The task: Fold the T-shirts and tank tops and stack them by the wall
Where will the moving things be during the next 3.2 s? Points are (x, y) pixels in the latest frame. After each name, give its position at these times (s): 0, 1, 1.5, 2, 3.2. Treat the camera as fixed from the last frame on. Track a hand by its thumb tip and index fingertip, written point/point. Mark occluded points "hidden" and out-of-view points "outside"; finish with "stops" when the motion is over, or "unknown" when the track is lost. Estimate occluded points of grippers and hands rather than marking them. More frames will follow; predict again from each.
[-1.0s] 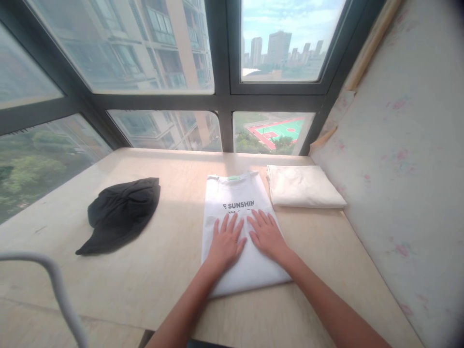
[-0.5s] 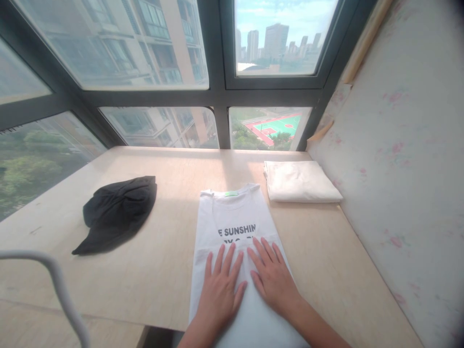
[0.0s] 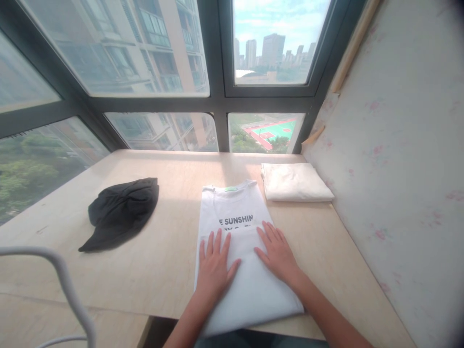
white printed T-shirt: (240, 251) (241, 251) (242, 247) (246, 274) (242, 253)
left hand: (236, 258)/(231, 235) (197, 328)/(213, 315) (199, 298)/(202, 288) (190, 279)/(188, 270) (225, 255)/(222, 236)
right hand: (257, 248)/(257, 230) (291, 300)/(281, 295) (303, 294)/(282, 283) (317, 275)/(306, 259) (265, 237)/(265, 222)

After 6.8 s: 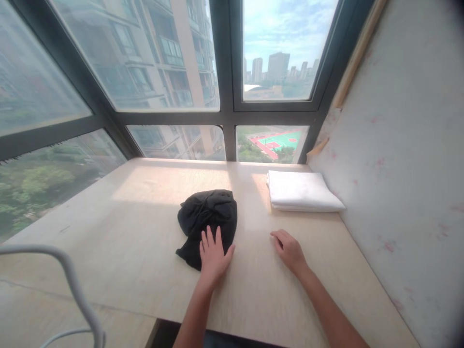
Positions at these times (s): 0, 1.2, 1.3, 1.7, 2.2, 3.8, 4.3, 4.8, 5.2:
black tank top: (207, 222) (226, 223) (226, 224) (230, 228) (234, 252) (216, 204) (215, 234) (215, 251) (220, 245)
left hand: (230, 245)/(217, 229) (242, 292)/(247, 266) (237, 280)/(242, 261) (227, 261)/(230, 255) (234, 279)/(231, 277) (94, 147)/(95, 137) unknown
right hand: (276, 238)/(270, 237) (251, 259)/(244, 252) (250, 255)/(244, 252) (262, 253)/(254, 248) (267, 238)/(260, 230) (341, 141)/(330, 125) unknown

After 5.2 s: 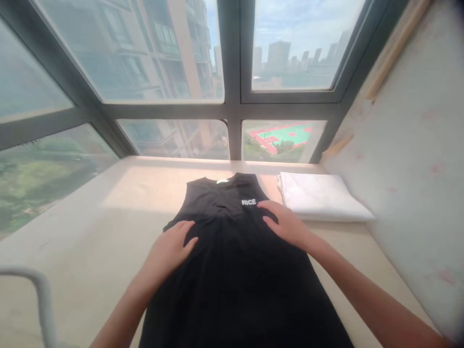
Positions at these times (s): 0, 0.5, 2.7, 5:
black tank top: (232, 271) (230, 260) (228, 245) (216, 197)
left hand: (194, 236)/(195, 224) (193, 276)/(190, 253) (115, 315)/(118, 311) unknown
right hand: (266, 217)/(256, 206) (269, 270)/(264, 248) (325, 291)/(312, 279) (389, 202)/(371, 188)

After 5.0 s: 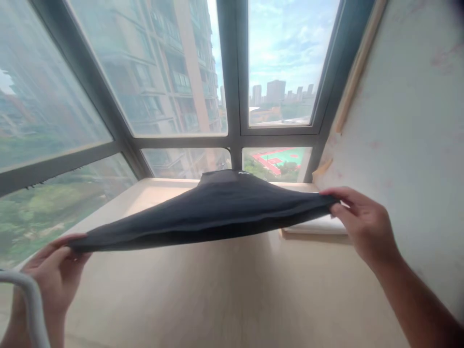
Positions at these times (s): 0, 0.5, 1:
black tank top: (221, 205) (226, 254) (227, 262)
right hand: (330, 203)/(320, 195) (316, 315)/(308, 319) outside/(306, 322)

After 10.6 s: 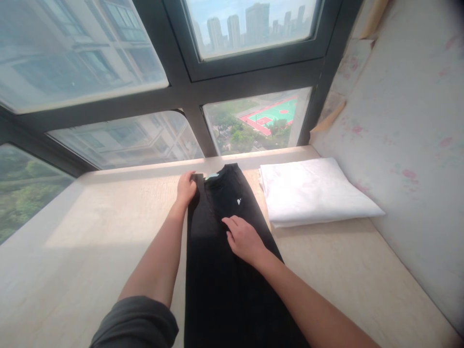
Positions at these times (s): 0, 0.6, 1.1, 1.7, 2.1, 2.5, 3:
black tank top: (228, 256) (227, 252) (227, 251) (227, 251) (227, 250) (228, 251) (236, 270)
left hand: (197, 179)/(196, 173) (192, 173)/(191, 174) (196, 170)/(194, 173) (194, 168)/(191, 169) (202, 165)/(199, 166) (200, 182)/(201, 176) (230, 290)/(230, 262)

